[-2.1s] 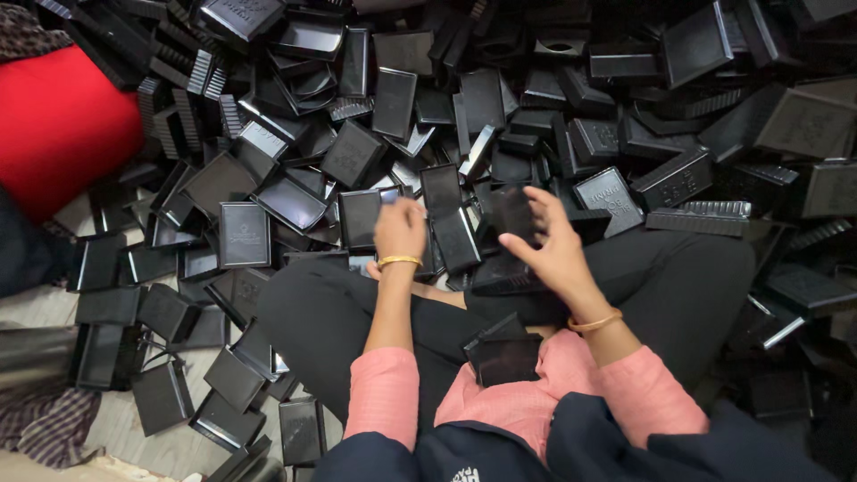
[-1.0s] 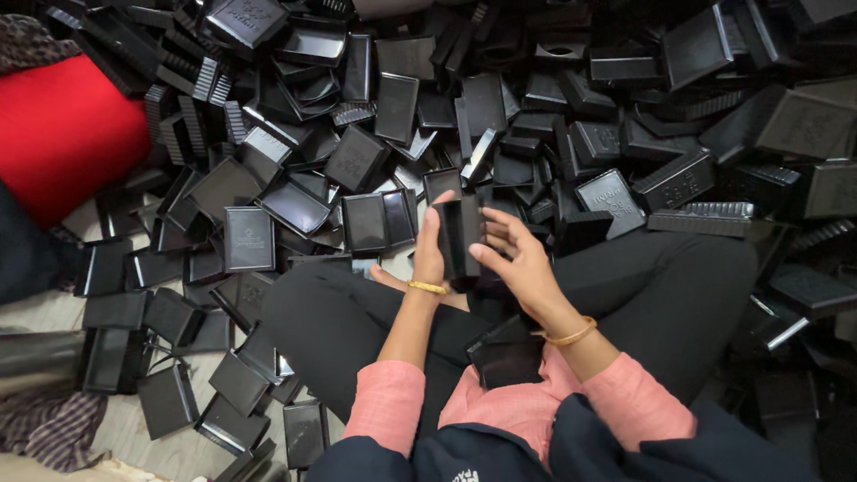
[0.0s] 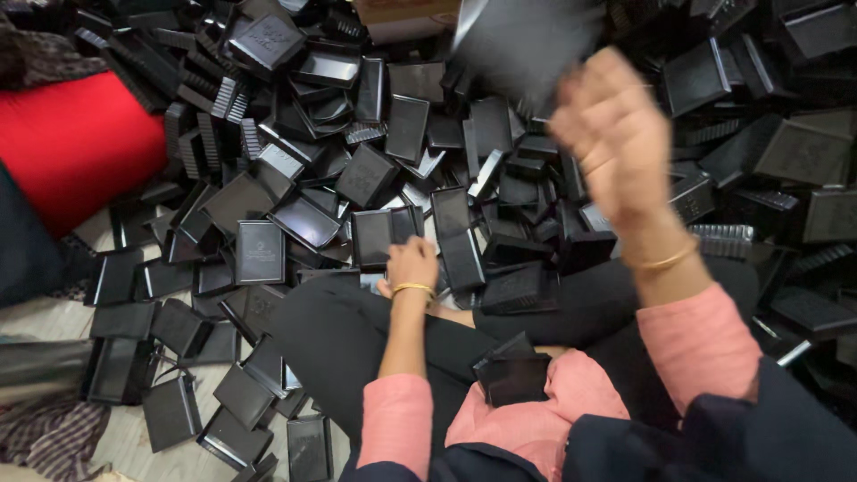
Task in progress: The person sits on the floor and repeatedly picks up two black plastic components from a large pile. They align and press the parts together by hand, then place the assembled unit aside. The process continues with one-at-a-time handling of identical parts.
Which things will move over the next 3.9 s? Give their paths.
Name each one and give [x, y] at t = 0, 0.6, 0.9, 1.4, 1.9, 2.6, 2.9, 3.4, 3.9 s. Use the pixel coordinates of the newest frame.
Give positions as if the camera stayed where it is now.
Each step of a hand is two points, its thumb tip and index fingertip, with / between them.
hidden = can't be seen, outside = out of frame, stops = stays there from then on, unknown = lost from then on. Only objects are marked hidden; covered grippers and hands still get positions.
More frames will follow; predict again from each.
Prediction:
black plastic case half: hidden hidden [489, 197] [498, 260] [486, 255] [464, 245] hidden hidden hidden
black plastic case half: [366, 175] [366, 175] [366, 175] [366, 175] [366, 175] [366, 175] [376, 170] [426, 203] [456, 264]
black plastic case half: hidden hidden hidden [488, 161] [488, 161] [488, 161] [488, 161] [503, 168] [477, 238]
left hand: [425, 240]/[418, 244] [458, 253]/[435, 214] [429, 228]/[440, 219] [448, 233]/[472, 221] [442, 226]/[465, 219] [418, 214]/[417, 227] [393, 196]/[358, 145] [429, 211]/[411, 171] [425, 220]/[445, 221]
right hand: [593, 117]/[591, 76] [501, 193]/[475, 160] [495, 216]/[480, 204] [491, 287]/[505, 245] [477, 283]/[491, 232] [486, 253]/[496, 240] [513, 122]/[512, 106] [510, 179]/[518, 169] [473, 273]/[486, 236]

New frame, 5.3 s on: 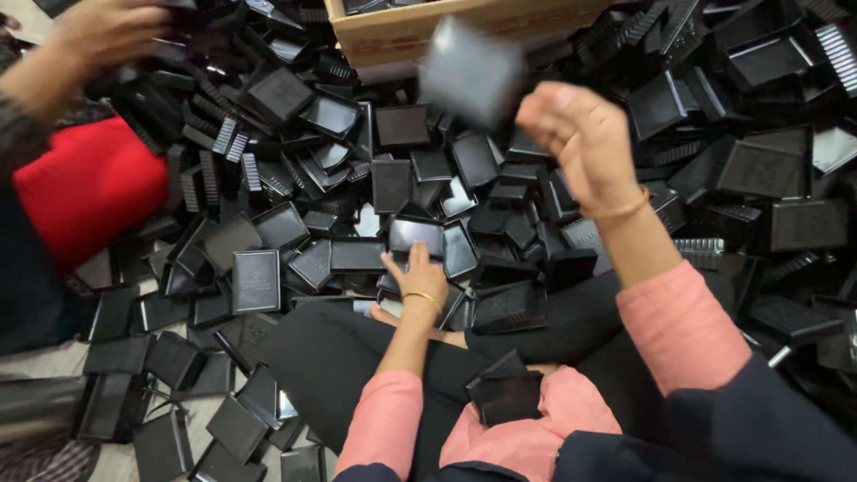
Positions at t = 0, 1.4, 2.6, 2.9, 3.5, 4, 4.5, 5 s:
black plastic case half: [416, 237] hidden [451, 279] [460, 290] [448, 309] [460, 318] [493, 255] hidden
black plastic case half: hidden [487, 324] [468, 282] [472, 287] [453, 297] [464, 303] [497, 247] hidden
left hand: [436, 271]/[434, 265] [465, 233]/[456, 235] [444, 253]/[461, 232] [441, 254]/[462, 241] [398, 264]/[408, 273] [260, 297]/[253, 271] [378, 229]/[367, 217] [428, 273]/[431, 254]
right hand: [557, 113]/[543, 110] [483, 355]/[499, 295] [464, 333]/[467, 239] [476, 332]/[464, 248] [475, 324]/[471, 291] [484, 316]/[478, 294] [493, 238]/[519, 240] [459, 243]/[472, 203]

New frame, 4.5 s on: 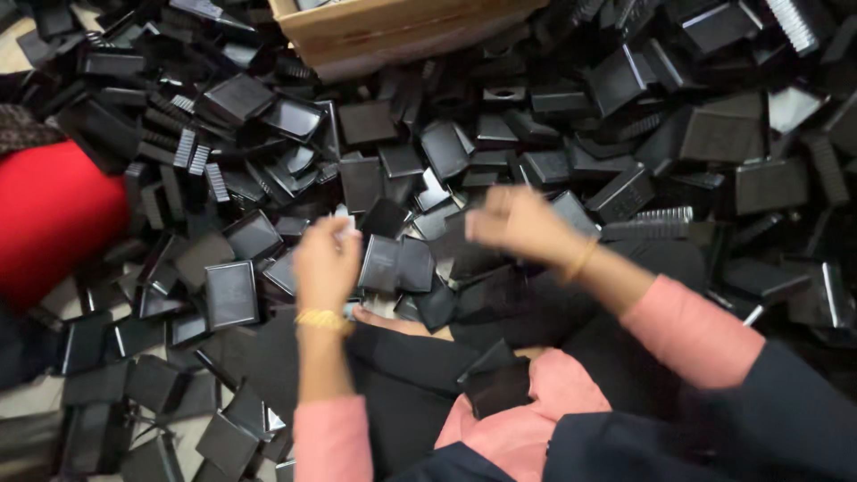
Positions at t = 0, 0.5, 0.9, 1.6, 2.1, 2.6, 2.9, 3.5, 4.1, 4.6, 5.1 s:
black plastic case half: hidden [421, 263] [400, 244] [418, 261] [419, 282] hidden hidden hidden hidden hidden hidden
black plastic case half: hidden hidden [490, 227] [431, 259] [424, 268] hidden hidden hidden hidden hidden hidden
black plastic case half: [362, 183] [362, 183] [362, 183] [362, 183] [362, 183] [371, 191] [380, 235] [417, 269] [427, 274] [418, 260] [428, 272]
black plastic case half: hidden hidden hidden hidden hidden hidden [442, 212] [437, 260] [443, 273] [430, 258] [437, 262]
left hand: [354, 229]/[343, 218] [412, 268]/[413, 249] [409, 262]/[383, 244] [389, 246]/[411, 224] [390, 237]/[387, 268] [397, 229]/[388, 209] [375, 233]/[364, 219] [384, 238]/[415, 225] [396, 242]/[421, 220] [384, 236]/[413, 238] [395, 236]/[400, 261]
right hand: [470, 227]/[497, 227] [441, 236]/[450, 194] [492, 224]/[506, 204] [437, 293]/[441, 250] [443, 290]/[448, 274] [440, 212]/[436, 193] [454, 244]/[447, 219] [446, 298]/[455, 248] [446, 300]/[446, 253] [449, 273]/[439, 260] [459, 284]/[458, 261]

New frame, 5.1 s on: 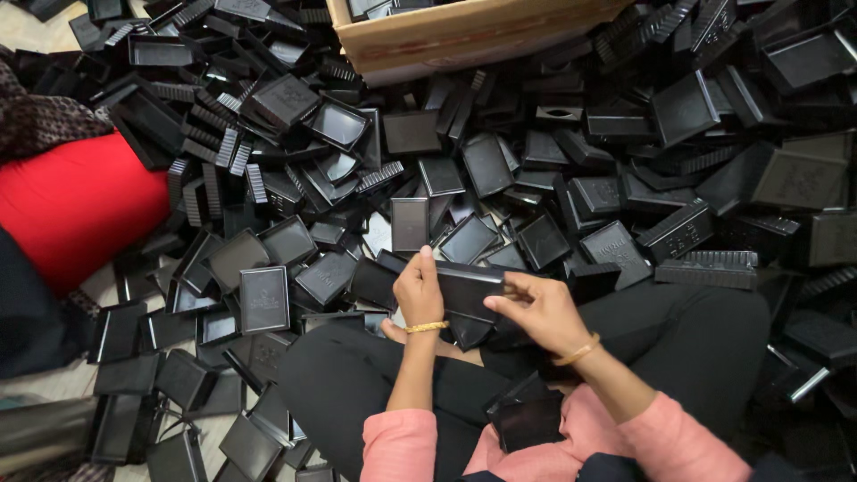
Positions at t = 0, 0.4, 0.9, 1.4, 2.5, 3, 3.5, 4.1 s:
black plastic case half: [462, 293] [457, 291] [472, 289] [449, 276] [491, 307] [464, 235] hidden hidden
black plastic case half: [467, 277] [461, 274] [469, 272] [496, 269] [502, 303] [470, 230] hidden hidden
black plastic case half: hidden hidden hidden hidden hidden hidden [298, 200] [436, 295]
left hand: [426, 247]/[429, 272] [413, 251]/[421, 276] [450, 268]/[465, 265] [429, 248]/[445, 232] [457, 249]/[474, 261] [407, 232]/[416, 241] [369, 208]/[344, 180] [431, 285]/[427, 251]
right hand: [489, 303]/[489, 278] [482, 307]/[477, 282] [502, 298]/[492, 262] [475, 286]/[510, 243] [488, 296]/[476, 296] [483, 242]/[515, 233] [576, 235]/[566, 223] [492, 201]/[479, 159]

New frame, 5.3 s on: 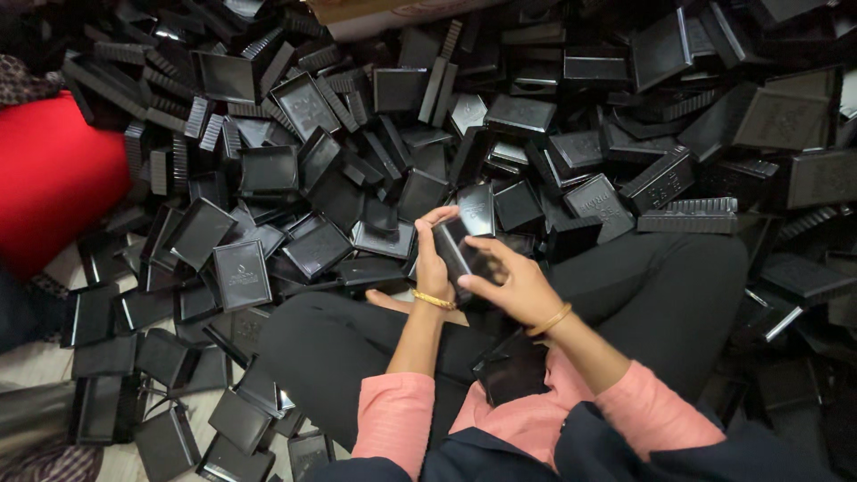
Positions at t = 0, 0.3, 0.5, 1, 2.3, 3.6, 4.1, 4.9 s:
black plastic case half: [423, 195] [423, 195] [423, 195] [417, 197] [450, 260] hidden hidden hidden
black plastic case half: [477, 210] [477, 210] [477, 210] [478, 216] [453, 241] hidden hidden hidden
black plastic case half: hidden hidden hidden hidden hidden [450, 250] [461, 254] [465, 263]
black plastic case half: hidden hidden hidden hidden hidden [547, 183] [546, 226] hidden
left hand: [413, 222]/[448, 211] [399, 219]/[423, 232] [396, 223]/[422, 236] [451, 180]/[453, 174] [400, 210]/[413, 229] [480, 277]/[482, 270] [481, 245]/[461, 212] [426, 230]/[449, 214]
right hand: [467, 282]/[471, 241] [474, 284]/[485, 249] [472, 282]/[483, 260] [463, 180]/[476, 169] [475, 269]/[476, 247] [563, 222]/[552, 182] [562, 260]/[573, 220] [521, 190]/[531, 157]

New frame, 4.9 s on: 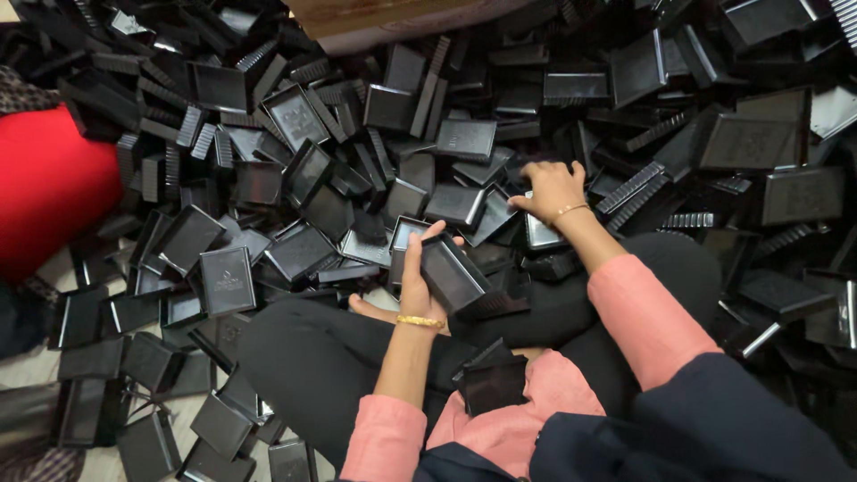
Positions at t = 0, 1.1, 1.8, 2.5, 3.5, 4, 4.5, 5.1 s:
black plastic case half: [453, 273] [465, 293] hidden hidden hidden hidden hidden hidden
black plastic case half: [522, 174] [477, 289] hidden hidden hidden hidden hidden hidden
black plastic case half: hidden hidden hidden [393, 237] [392, 254] [423, 273] [420, 275] hidden
black plastic case half: hidden hidden hidden [474, 242] [431, 209] [431, 264] [423, 261] hidden
left hand: [414, 239]/[438, 224] [436, 244]/[461, 239] [462, 226]/[471, 191] [415, 249]/[385, 211] [340, 229]/[376, 210] [381, 220]/[414, 228] [355, 232]/[390, 249] [399, 181]/[383, 180]
right hand: [511, 201]/[521, 169] [482, 307]/[476, 273] [560, 66]/[539, 55] [497, 261]/[482, 235] [443, 234]/[453, 212] [455, 279]/[441, 270] [445, 289]/[455, 265] [452, 157]/[434, 133]

